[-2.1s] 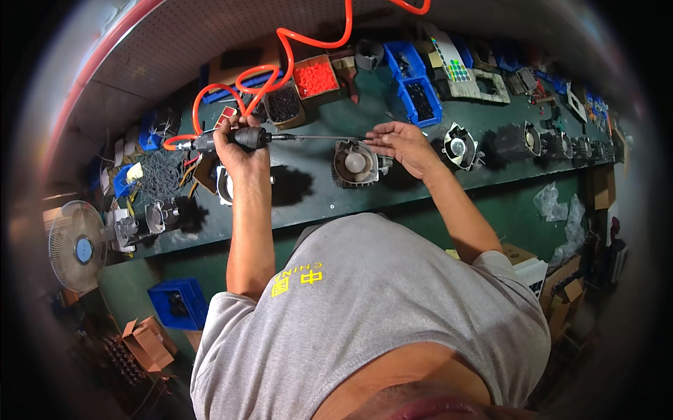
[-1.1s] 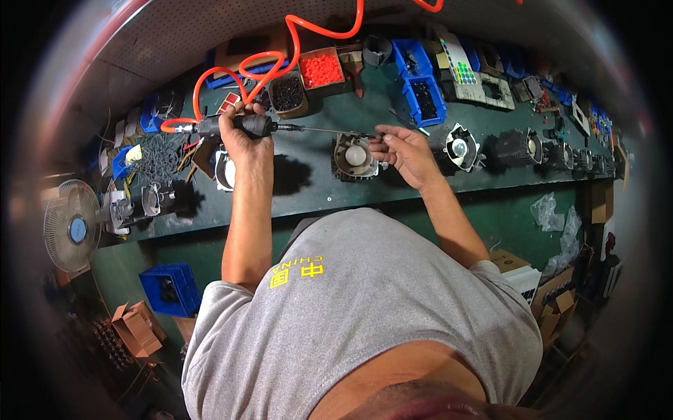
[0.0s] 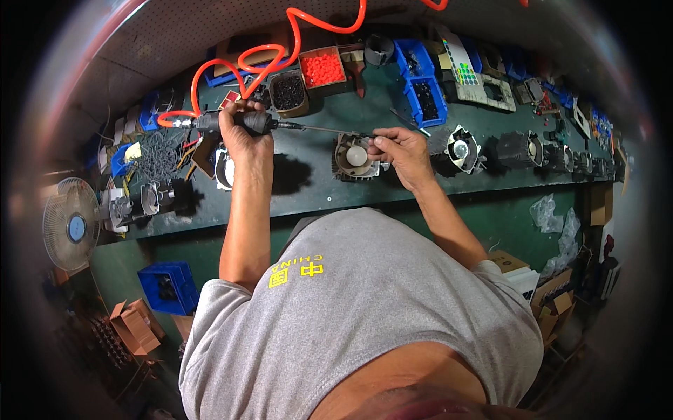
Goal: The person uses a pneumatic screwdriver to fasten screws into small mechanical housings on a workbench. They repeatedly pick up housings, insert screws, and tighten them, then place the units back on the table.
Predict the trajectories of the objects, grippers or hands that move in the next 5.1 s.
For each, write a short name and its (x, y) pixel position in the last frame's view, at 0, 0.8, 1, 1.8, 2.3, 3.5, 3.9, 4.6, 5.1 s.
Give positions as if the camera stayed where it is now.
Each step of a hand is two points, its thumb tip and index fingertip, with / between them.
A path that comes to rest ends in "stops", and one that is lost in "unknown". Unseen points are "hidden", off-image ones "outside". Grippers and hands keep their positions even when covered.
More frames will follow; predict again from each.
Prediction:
black pneumatic screwdriver: (248, 122) (250, 114) (254, 115) (293, 101) (341, 90) (361, 98) (360, 98) (360, 99) (368, 95)
left hand: (231, 102)/(236, 103) (240, 93)/(236, 91) (255, 94)/(246, 90) (329, 95)/(323, 86) (372, 98)/(374, 94) (390, 108)/(388, 110) (388, 108)/(387, 109) (392, 110)/(386, 98) (363, 108)/(351, 92)
right hand: (379, 139)/(374, 134) (369, 142)/(365, 132) (380, 137)/(382, 121) (376, 152)/(379, 137) (375, 151)/(374, 136) (374, 152)/(373, 136) (375, 152)/(374, 136) (374, 134)/(372, 105) (365, 129)/(362, 106)

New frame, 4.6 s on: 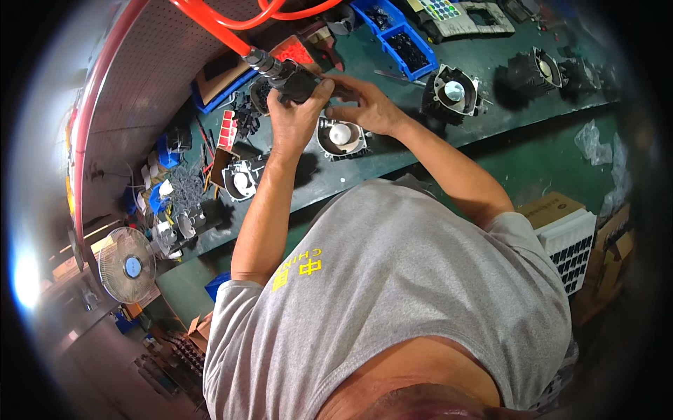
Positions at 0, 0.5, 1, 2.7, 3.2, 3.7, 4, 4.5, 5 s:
black pneumatic screwdriver: (299, 85) (301, 78) (300, 93) (218, 100) (209, 131) (232, 128) (243, 120) (254, 120) (252, 119)
left hand: (329, 82)/(320, 73) (293, 96)/(274, 87) (266, 95)/(279, 103) (243, 80)/(243, 73) (190, 116)/(196, 115) (206, 117)/(214, 117) (218, 112)/(225, 110) (228, 112)/(235, 108) (227, 113)/(233, 109)
right hand: (331, 111)/(324, 82) (317, 111)/(309, 88) (314, 118)/(302, 96) (349, 121)/(344, 99) (348, 116)/(344, 111) (335, 101)/(328, 100) (391, 30)/(390, 29) (385, 21)/(383, 23) (386, 19)/(385, 19)

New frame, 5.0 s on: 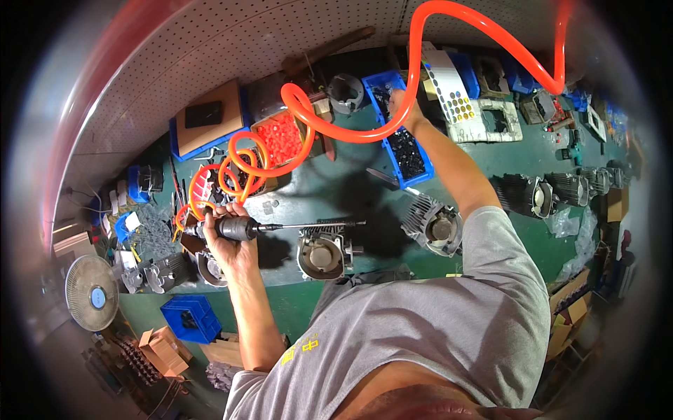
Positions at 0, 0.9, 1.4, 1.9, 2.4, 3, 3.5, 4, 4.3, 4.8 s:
black pneumatic screwdriver: (233, 228) (231, 224) (229, 226) (227, 226) (229, 228) (219, 244) (217, 282) (235, 264) (261, 257) (307, 239)
left hand: (206, 215)/(213, 213) (202, 213)/(210, 212) (197, 217)/(206, 217) (196, 218)/(205, 217) (199, 219)/(207, 219) (186, 233)/(195, 233) (226, 265)/(223, 262) (267, 254)/(264, 252) (296, 256)/(296, 256) (300, 269)/(285, 243)
right hand: (393, 101)/(392, 99) (389, 138)/(385, 131) (372, 206)/(368, 199) (368, 221)/(361, 214) (363, 230)/(355, 217) (352, 244)/(347, 234) (332, 248)/(328, 236) (319, 251)/(326, 228) (325, 248)/(332, 219) (300, 265)/(300, 239)

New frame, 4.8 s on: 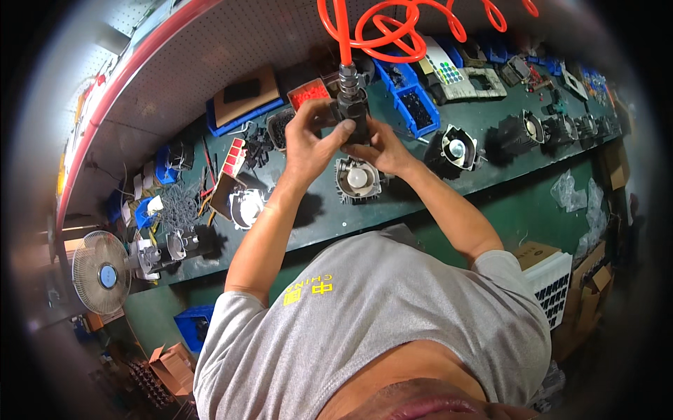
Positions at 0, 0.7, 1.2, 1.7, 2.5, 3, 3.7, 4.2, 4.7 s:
black pneumatic screwdriver: (353, 113) (354, 117) (342, 106) (337, 110) (349, 117) (350, 118) (228, 156) (188, 202) (285, 175)
left hand: (352, 124)/(338, 109) (330, 124)/(332, 117) (368, 120)/(366, 105) (366, 119)/(363, 114) (375, 127)/(371, 127) (375, 130)/(372, 128) (259, 150)/(257, 142) (206, 186)/(200, 179) (312, 168)/(312, 161)
right hand: (345, 151)/(343, 132) (345, 152)/(343, 133) (357, 157)/(354, 129) (372, 161)/(371, 159) (373, 161)/(370, 160) (374, 160)/(370, 155) (367, 165)/(369, 154) (381, 153)/(385, 142) (382, 164)/(381, 156)

